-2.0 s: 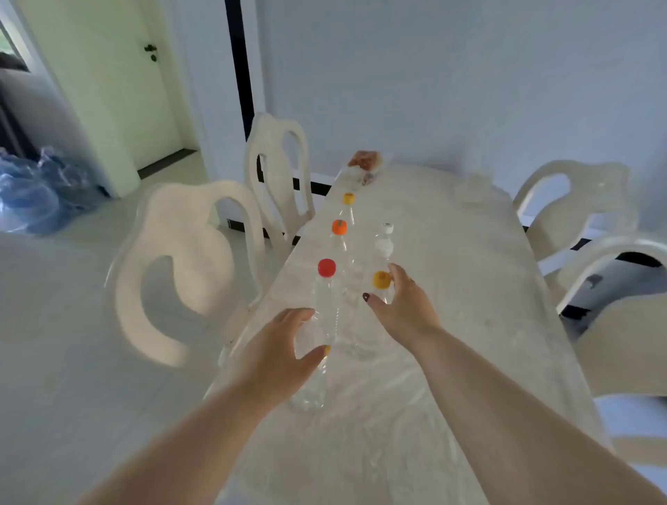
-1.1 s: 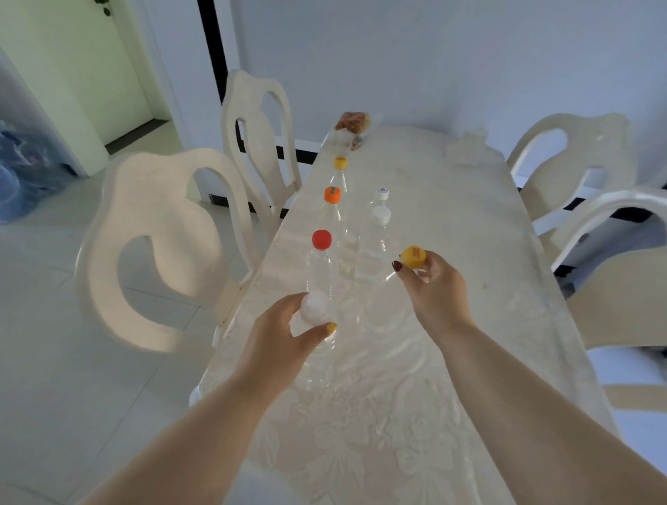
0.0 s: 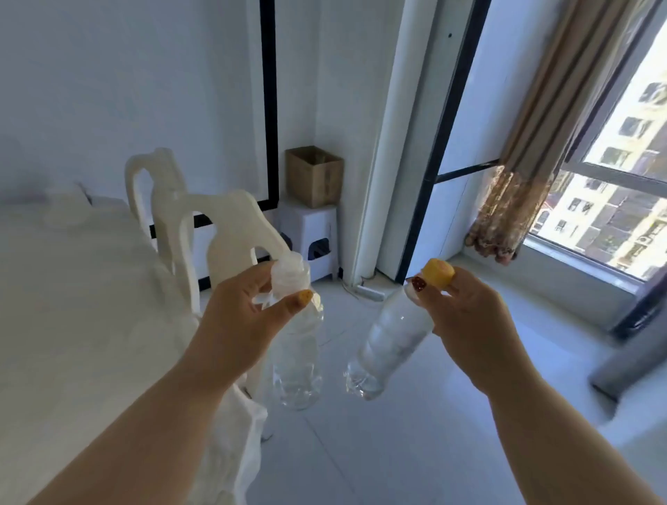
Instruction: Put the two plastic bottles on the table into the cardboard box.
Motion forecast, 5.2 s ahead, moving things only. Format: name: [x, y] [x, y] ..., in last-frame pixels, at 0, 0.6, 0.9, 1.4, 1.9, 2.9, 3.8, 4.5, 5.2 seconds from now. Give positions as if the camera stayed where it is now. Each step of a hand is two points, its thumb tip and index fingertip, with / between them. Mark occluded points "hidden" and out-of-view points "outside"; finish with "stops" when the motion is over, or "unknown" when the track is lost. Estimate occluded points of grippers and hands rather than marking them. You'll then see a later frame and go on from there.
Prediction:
clear bottle with translucent sports cap: [296, 338] [398, 199] [385, 156] [361, 126] [329, 107] [300, 154] [300, 151] [302, 157] [302, 157]
clear ridged bottle with yellow cap: [393, 335] [443, 212] [416, 171] [381, 131] [343, 115] [313, 156] stops
left hand: [308, 295]/[307, 270] [400, 183]/[397, 174] [388, 148]/[383, 141] [358, 122]/[353, 116] [328, 107]/[326, 100] [299, 154]/[298, 154] [301, 150]/[296, 146] [305, 109]/[302, 110] [342, 107]/[341, 106]
right hand: [414, 281]/[416, 288] [454, 181]/[452, 185] [424, 150]/[424, 155] [383, 117]/[382, 121] [345, 105]/[345, 106] [313, 153]/[313, 153] [311, 149]/[312, 144] [328, 114]/[328, 107] [373, 114]/[369, 107]

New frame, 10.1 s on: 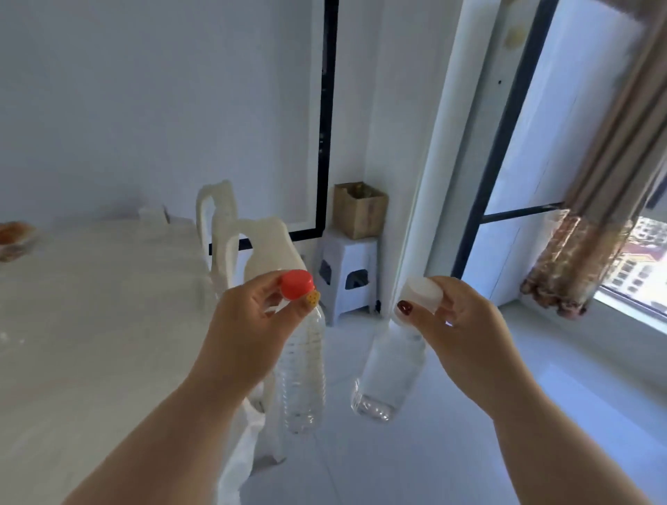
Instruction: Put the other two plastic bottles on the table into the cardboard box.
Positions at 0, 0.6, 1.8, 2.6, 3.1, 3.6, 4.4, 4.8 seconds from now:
clear ribbed bottle with red cap: [301, 356] [438, 222] [375, 145] [358, 186] [355, 194] stops
clear bottle with wide white cap: [394, 356] [477, 223] [388, 148] [367, 191] [365, 201] [366, 201] [369, 196] [369, 196]
left hand: [319, 295]/[313, 279] [437, 206]/[431, 202] [377, 140]/[374, 140] [361, 187]/[359, 185] [352, 195]/[353, 194] [352, 197]/[352, 196] [359, 178]/[352, 172] [357, 148]/[359, 149]
right hand: [402, 305]/[408, 295] [480, 205]/[483, 201] [389, 144]/[390, 140] [366, 189]/[365, 189] [368, 199]/[366, 200] [369, 199]/[366, 195] [367, 176]/[367, 172] [382, 152]/[381, 148]

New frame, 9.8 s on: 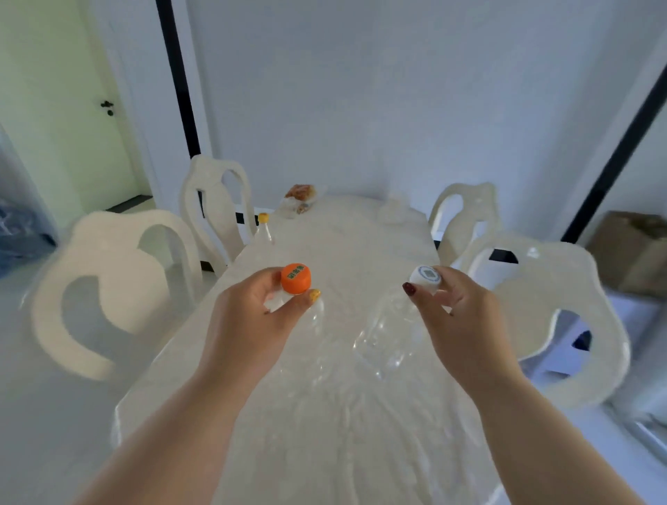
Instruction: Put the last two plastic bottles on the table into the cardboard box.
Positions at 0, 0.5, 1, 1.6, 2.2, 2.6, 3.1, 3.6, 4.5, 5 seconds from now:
clear bottle with orange cap: [302, 331] outside outside outside outside outside outside [666, 237] stops
clear bottle with printed white cap: [392, 328] hidden outside outside outside outside outside outside outside outside
left hand: [315, 290]/[306, 271] outside outside outside outside outside outside outside/[666, 238] outside/[665, 241] outside
right hand: [410, 284]/[412, 284] outside outside outside outside outside outside outside outside outside

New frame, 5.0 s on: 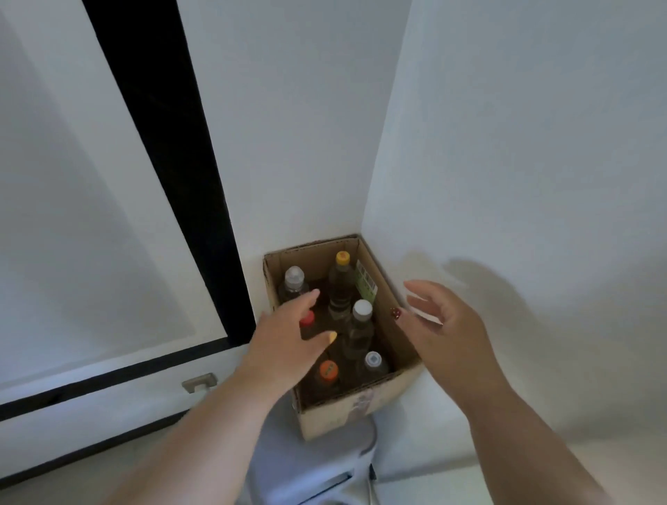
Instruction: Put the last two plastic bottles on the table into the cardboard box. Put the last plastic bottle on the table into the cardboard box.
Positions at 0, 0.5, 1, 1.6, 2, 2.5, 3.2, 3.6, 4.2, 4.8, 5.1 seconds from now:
left hand: [333, 330]/[320, 283] outside unknown
right hand: [396, 310]/[399, 286] outside unknown

